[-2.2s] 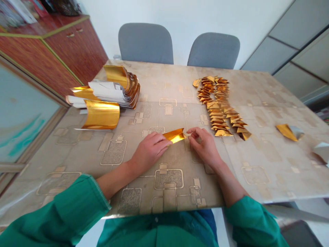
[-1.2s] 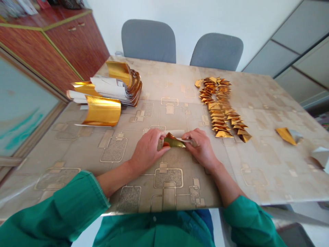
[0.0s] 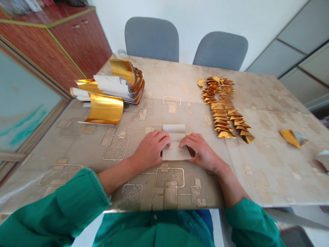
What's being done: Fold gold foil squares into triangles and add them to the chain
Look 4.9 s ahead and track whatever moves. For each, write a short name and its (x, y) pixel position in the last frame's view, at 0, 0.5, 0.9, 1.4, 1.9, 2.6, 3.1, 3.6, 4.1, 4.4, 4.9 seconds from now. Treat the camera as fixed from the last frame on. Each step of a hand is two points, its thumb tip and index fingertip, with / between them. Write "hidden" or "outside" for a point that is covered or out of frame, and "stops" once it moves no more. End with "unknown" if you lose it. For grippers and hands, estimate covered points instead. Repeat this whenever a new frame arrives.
gold foil sheet with white backing: (175, 143) (176, 143) (176, 143) (176, 142) (177, 140) (175, 136) (174, 133) (176, 136) stops
left hand: (167, 153)/(169, 147) (164, 148)/(169, 146) (163, 148)/(168, 147) (165, 151)/(168, 149) (164, 144)/(171, 141) (166, 138)/(170, 131) (172, 142)/(170, 141) (169, 142)/(167, 142) (167, 139)/(165, 140) stops
right hand: (185, 155)/(181, 150) (189, 149)/(183, 149) (185, 155)/(183, 151) (186, 155)/(184, 153) (190, 146)/(184, 145) (183, 139)/(182, 130) (178, 144)/(178, 138) (181, 143)/(180, 144) (181, 139)/(184, 142) stops

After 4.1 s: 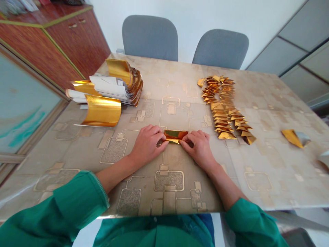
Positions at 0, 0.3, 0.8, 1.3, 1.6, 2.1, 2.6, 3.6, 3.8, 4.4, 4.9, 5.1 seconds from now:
left hand: (166, 141)/(164, 141) (166, 140)/(163, 141) (166, 140)/(162, 142) (172, 146)/(176, 143) (174, 156)/(177, 145) (175, 160)/(177, 144) (169, 155)/(171, 145) (170, 154)/(174, 145) (171, 156)/(175, 144) (165, 147)/(167, 144) (170, 153)/(175, 146) (170, 154)/(174, 147)
right hand: (181, 140)/(184, 144) (181, 140)/(184, 144) (181, 140)/(186, 144) (181, 139)/(186, 144) (181, 139)/(186, 144) (183, 139)/(186, 143) (181, 140)/(183, 143) (185, 139)/(187, 141) (181, 138)/(186, 141) (184, 137)/(187, 141) (188, 137)/(188, 142) (189, 134)/(188, 135)

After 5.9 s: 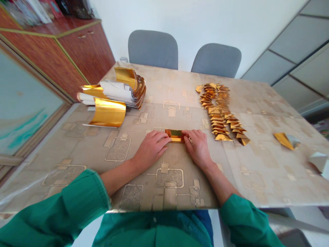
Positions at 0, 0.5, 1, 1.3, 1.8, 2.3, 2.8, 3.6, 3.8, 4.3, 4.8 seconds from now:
gold foil sheet with white backing: (175, 136) (175, 138) (175, 138) (176, 139) (175, 139) (175, 142) (175, 142) (175, 144) stops
left hand: (167, 146)/(171, 139) (170, 147)/(172, 146) (170, 147)/(171, 148) (169, 148)/(171, 148) (167, 155)/(169, 150) (168, 158)/(164, 157) (171, 155)/(173, 147) (169, 158)/(171, 147) (168, 156)/(169, 147) (168, 148)/(166, 149) (167, 142)/(172, 131)
right hand: (185, 137)/(181, 134) (186, 137)/(183, 129) (185, 135)/(183, 130) (187, 137)/(186, 138) (181, 143)/(179, 143) (184, 149)/(178, 149) (184, 152)/(175, 145) (187, 147)/(178, 145) (190, 145)/(181, 145) (184, 144)/(180, 141) (179, 148)/(179, 146)

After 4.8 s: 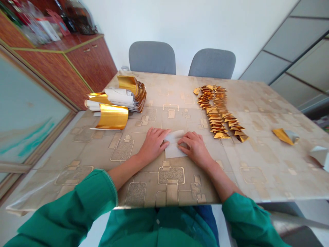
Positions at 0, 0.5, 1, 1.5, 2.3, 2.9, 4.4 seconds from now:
gold foil sheet with white backing: (174, 144) (174, 144) (174, 147) (174, 146) (176, 143) (175, 142) (177, 137)
left hand: (168, 142)/(172, 131) (166, 141)/(174, 126) (171, 143)/(172, 144) (171, 146)/(173, 144) (169, 145)/(174, 141) (168, 145)/(173, 141) (170, 139)/(176, 140)
right hand: (179, 147)/(179, 145) (181, 145)/(179, 127) (179, 145)/(176, 141) (179, 145)/(175, 142) (186, 142)/(179, 136) (184, 142)/(177, 136) (187, 140)/(176, 136)

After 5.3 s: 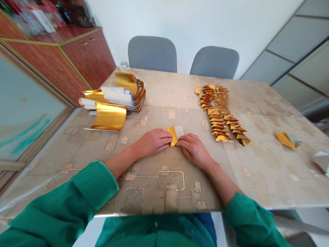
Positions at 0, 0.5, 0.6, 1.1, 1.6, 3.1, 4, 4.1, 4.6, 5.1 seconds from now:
left hand: (171, 145)/(174, 143) (172, 145)/(175, 146) (175, 144)/(174, 145) (174, 148)/(172, 144) (173, 140)/(169, 140) (173, 148)/(175, 145) (167, 147)/(172, 145) (172, 149)/(175, 146) (171, 150)/(178, 147) (171, 151)/(174, 153)
right hand: (183, 146)/(174, 146) (178, 149)/(176, 147) (177, 151)/(177, 147) (179, 146)/(179, 148) (177, 143)/(181, 147) (178, 144)/(176, 141) (178, 144)/(177, 141) (178, 144)/(177, 141) (182, 145)/(178, 141) (185, 147)/(179, 146)

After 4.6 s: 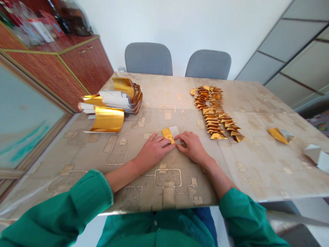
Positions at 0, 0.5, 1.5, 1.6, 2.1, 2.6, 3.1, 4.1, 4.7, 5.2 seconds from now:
gold foil sheet with white backing: (171, 134) (171, 139) (169, 141) stops
left hand: (168, 149)/(175, 146) (168, 150)/(171, 151) (169, 151)/(169, 152) (169, 150)/(168, 151) (168, 150)/(167, 147) (167, 150)/(168, 149) (169, 150)/(167, 148) (169, 149)/(168, 149) (169, 151)/(167, 150) (164, 145)/(166, 145)
right hand: (178, 144)/(175, 140) (181, 145)/(176, 145) (175, 150)/(172, 149) (174, 149)/(173, 149) (173, 148)/(174, 150) (172, 147)/(174, 148) (171, 146)/(174, 147) (175, 145)/(177, 143) (175, 146)/(174, 144) (177, 147)/(173, 145)

